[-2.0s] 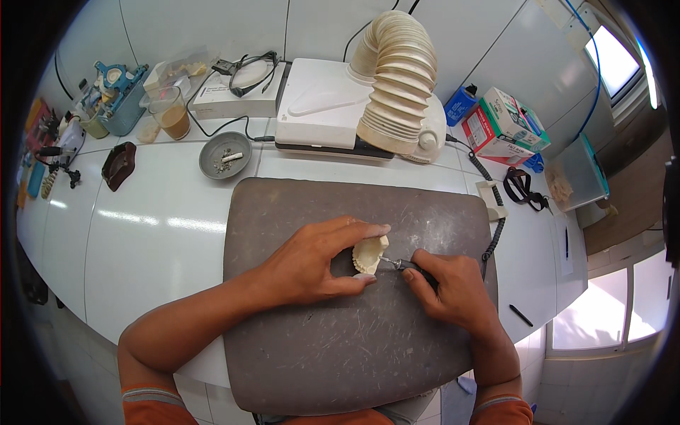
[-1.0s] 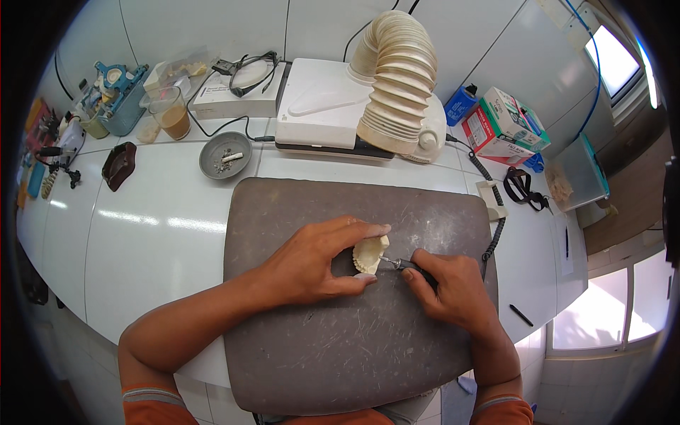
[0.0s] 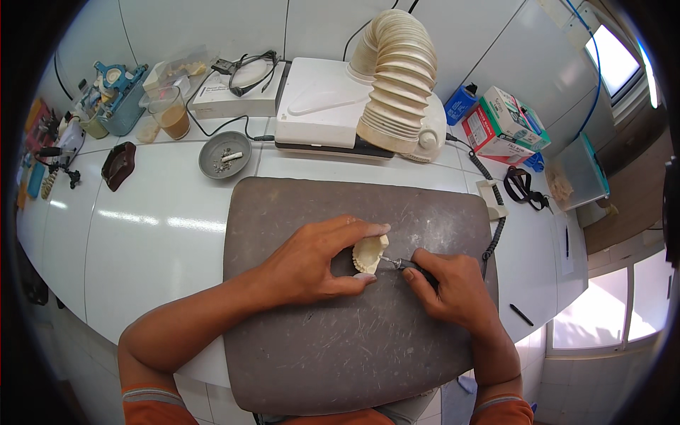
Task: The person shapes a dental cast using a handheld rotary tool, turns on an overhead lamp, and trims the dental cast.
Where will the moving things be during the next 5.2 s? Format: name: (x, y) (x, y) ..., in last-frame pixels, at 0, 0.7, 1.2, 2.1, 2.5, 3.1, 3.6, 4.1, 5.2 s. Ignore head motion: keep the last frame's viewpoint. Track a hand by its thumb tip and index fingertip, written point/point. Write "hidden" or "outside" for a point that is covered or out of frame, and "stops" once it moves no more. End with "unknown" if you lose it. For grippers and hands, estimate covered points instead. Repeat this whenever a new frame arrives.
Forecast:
cream dental cast: (369, 254) (368, 253) (368, 253) (368, 253) (369, 254) (368, 253) (370, 254) (362, 244) (344, 230)
dark gray handheld rotary tool: (423, 273) (423, 274) (423, 273) (424, 274) (424, 274) (424, 274) (424, 274) (448, 236) (446, 226)
left hand: (367, 281)/(388, 227) (367, 281)/(388, 228) (368, 281)/(387, 227) (366, 281)/(388, 227) (366, 280)/(386, 227) (367, 281)/(387, 227) (367, 281)/(388, 228) (360, 275)/(381, 221) (342, 258)/(360, 210)
right hand: (407, 274)/(423, 274) (406, 274)/(422, 274) (406, 274)/(423, 274) (407, 274)/(423, 274) (405, 274)/(422, 274) (407, 273)/(423, 275) (406, 273)/(423, 273) (433, 235)/(443, 239) (434, 220)/(437, 222)

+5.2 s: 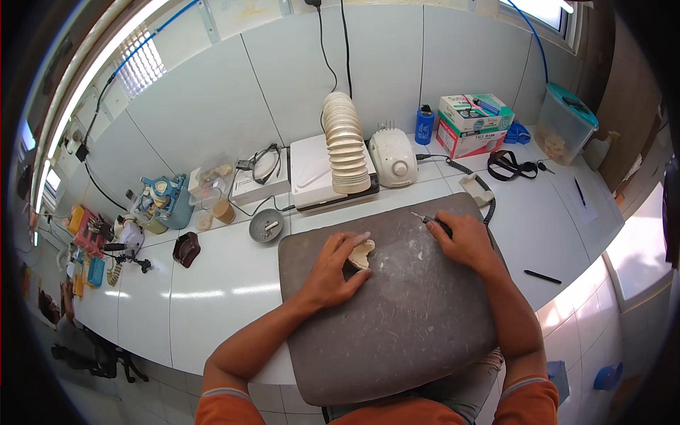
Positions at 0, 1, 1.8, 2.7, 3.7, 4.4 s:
cream dental cast: (361, 254) (356, 250) (354, 241) (345, 247) stops
dark gray handheld rotary tool: (443, 226) (445, 230) (436, 224) (426, 223) (430, 223) (441, 232)
left hand: (367, 275)/(368, 236) (365, 270)/(358, 228) (354, 260)/(346, 225) (339, 258)/(340, 240) (335, 250)/(338, 233) (351, 266)/(343, 229)
right hand: (429, 225)/(437, 226) (430, 228)/(442, 231) (425, 224)/(432, 225) (418, 226)/(423, 224) (420, 226)/(427, 226) (429, 234)/(438, 231)

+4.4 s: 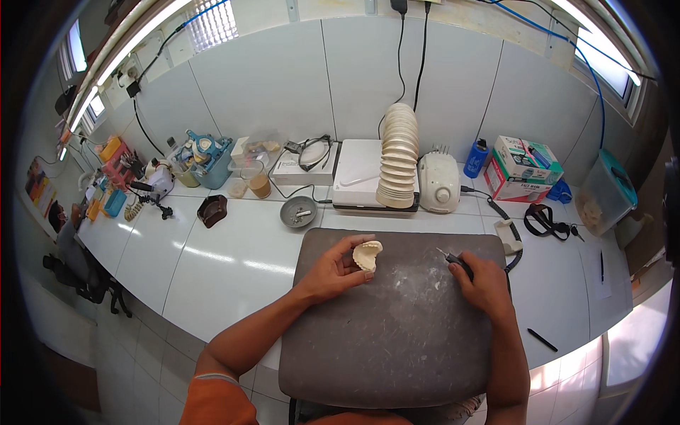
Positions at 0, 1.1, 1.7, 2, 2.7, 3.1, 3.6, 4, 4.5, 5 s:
cream dental cast: (367, 255) (375, 275) (383, 281) (386, 283) (385, 285) (386, 283) (383, 287) (398, 280) (389, 284) (390, 283)
left hand: (368, 275)/(372, 237) (382, 299)/(378, 264) (390, 304)/(386, 269) (393, 306)/(390, 270) (393, 307)/(390, 271) (394, 304)/(392, 268) (396, 305)/(394, 269) (403, 304)/(403, 267) (395, 306)/(394, 270) unknown
right hand: (452, 266)/(461, 266) (621, 87)/(624, 81) (609, 33)/(610, 38) unknown

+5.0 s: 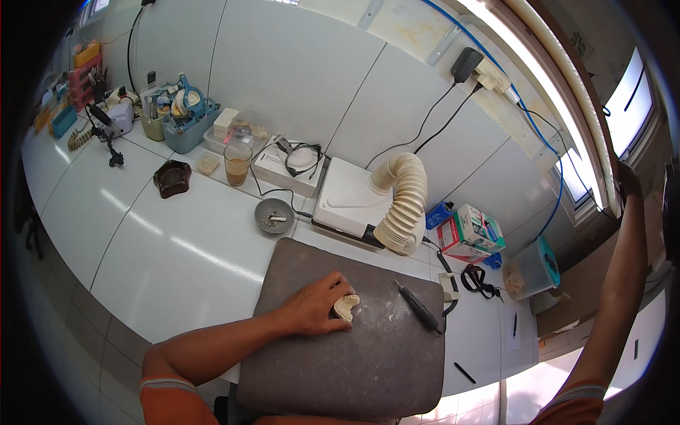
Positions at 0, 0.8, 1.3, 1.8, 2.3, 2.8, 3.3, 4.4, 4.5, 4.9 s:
cream dental cast: (345, 307) (346, 307) (348, 306) (336, 302) (334, 298) (339, 304) (336, 303) (342, 302) stops
dark gray handheld rotary tool: (418, 306) (418, 306) (418, 306) (418, 306) (418, 306) (418, 306) (408, 299) (385, 316) stops
right hand: (622, 158)/(623, 151) (624, 146)/(626, 139) (645, 155)/(648, 146) (374, 395)/(380, 387) (415, 318)/(415, 302) (422, 284)/(423, 275) (403, 298)/(410, 287) (377, 318)/(378, 311) (376, 319)/(377, 312) (378, 315)/(382, 309)

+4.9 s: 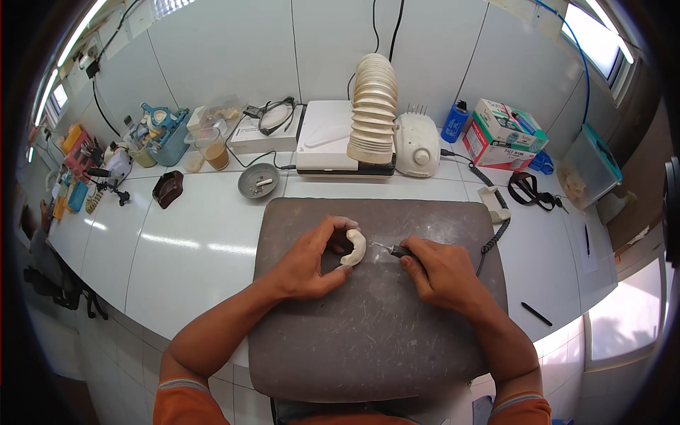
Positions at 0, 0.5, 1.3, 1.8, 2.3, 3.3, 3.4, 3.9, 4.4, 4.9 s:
cream dental cast: (356, 248) (346, 245) (346, 234) (353, 257) (364, 261) (359, 261) stops
dark gray handheld rotary tool: (413, 256) (456, 223) (453, 222) (410, 277) (413, 275) (410, 275) stops
left hand: (347, 272)/(354, 226) (350, 270)/(360, 224) (347, 261)/(352, 215) (359, 278)/(366, 233) (354, 286)/(365, 239) (362, 290)/(370, 242) stops
right hand: (405, 258)/(412, 250) (447, 220)/(454, 214) (441, 224)/(450, 218) (392, 281)/(412, 279) (394, 277)/(415, 279) (393, 278)/(413, 279) stops

